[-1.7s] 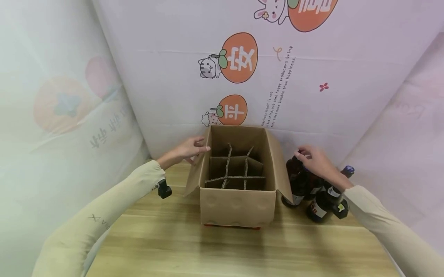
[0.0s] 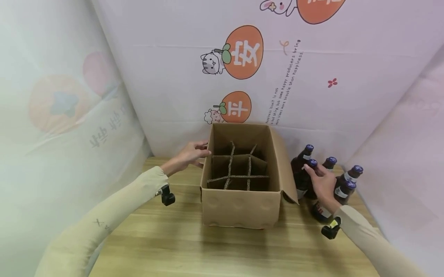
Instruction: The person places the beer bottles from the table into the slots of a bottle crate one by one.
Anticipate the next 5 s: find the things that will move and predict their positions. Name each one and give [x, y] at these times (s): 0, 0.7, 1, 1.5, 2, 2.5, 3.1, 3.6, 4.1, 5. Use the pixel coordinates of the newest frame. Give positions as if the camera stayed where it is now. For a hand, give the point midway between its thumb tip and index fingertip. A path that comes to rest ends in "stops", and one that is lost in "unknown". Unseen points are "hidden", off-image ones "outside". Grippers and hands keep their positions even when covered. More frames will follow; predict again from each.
brown beer bottle with blue cap: [302, 182] [303, 169] [306, 164] [311, 146] [302, 123] [274, 117] [239, 127] [228, 132] [224, 143] [222, 148]
right hand: [311, 165] [314, 149] [323, 138] [331, 115] [326, 90] [290, 83] [251, 97] [239, 104] [228, 134] [234, 132]

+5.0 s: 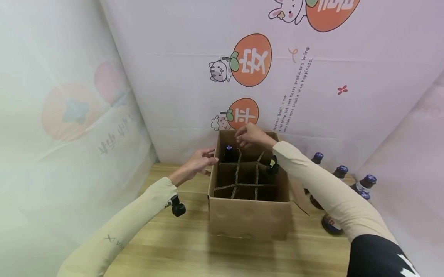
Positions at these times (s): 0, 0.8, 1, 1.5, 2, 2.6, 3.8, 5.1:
brown beer bottle with blue cap: [334, 223] [334, 223] [334, 223] [334, 223] [343, 211] [316, 198] [313, 192] [315, 152]
right hand: [241, 138] [283, 136] [292, 139] [324, 171] [355, 200] [328, 186] [324, 174] [345, 125]

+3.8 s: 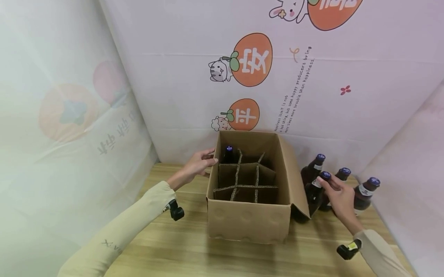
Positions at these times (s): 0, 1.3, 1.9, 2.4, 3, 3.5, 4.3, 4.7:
brown beer bottle with blue cap: [312, 197] [325, 157] [312, 137] [286, 132] [259, 138] [250, 141] [249, 152] [249, 154]
right hand: [326, 176] [347, 126] [337, 102] [304, 94] [272, 106] [257, 115] [256, 150] [254, 148]

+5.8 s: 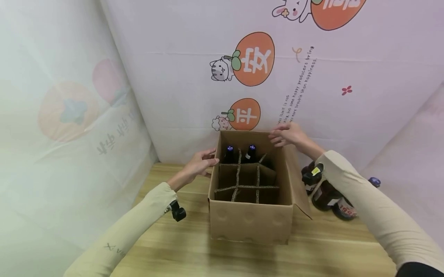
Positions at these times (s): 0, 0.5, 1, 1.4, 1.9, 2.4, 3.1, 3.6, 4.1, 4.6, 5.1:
brown beer bottle with blue cap: [309, 177] [309, 177] [309, 177] [309, 177] [311, 175] [309, 174] [308, 171] [309, 169] [313, 166] [318, 152] [311, 136]
right hand: [276, 132] [292, 138] [312, 144] [324, 149] [325, 160] [322, 158] [315, 159] [321, 151] [327, 140] [332, 122] [334, 102]

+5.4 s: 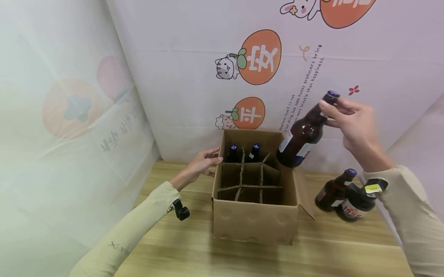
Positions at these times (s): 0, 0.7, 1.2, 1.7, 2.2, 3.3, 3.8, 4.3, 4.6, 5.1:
brown beer bottle with blue cap: [304, 135] [253, 148] [234, 161] [232, 170] [230, 176] stops
right hand: [327, 100] [263, 119] [239, 138] [234, 157] [233, 172] [250, 162] [273, 154] [304, 149] [323, 154] [341, 165]

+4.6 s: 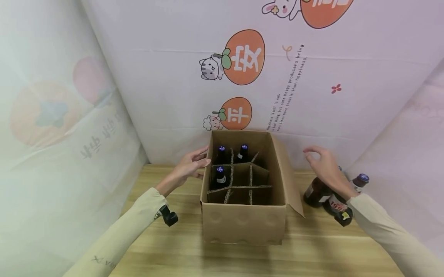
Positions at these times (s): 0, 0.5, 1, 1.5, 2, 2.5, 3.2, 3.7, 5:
brown beer bottle with blue cap: [318, 192] [318, 192] [317, 189] [309, 182] [308, 182] [302, 185] [303, 178] [305, 170] [306, 136]
right hand: [308, 152] [327, 162] [335, 169] [325, 165] [325, 162] [320, 161] [327, 146] [324, 133] [336, 95]

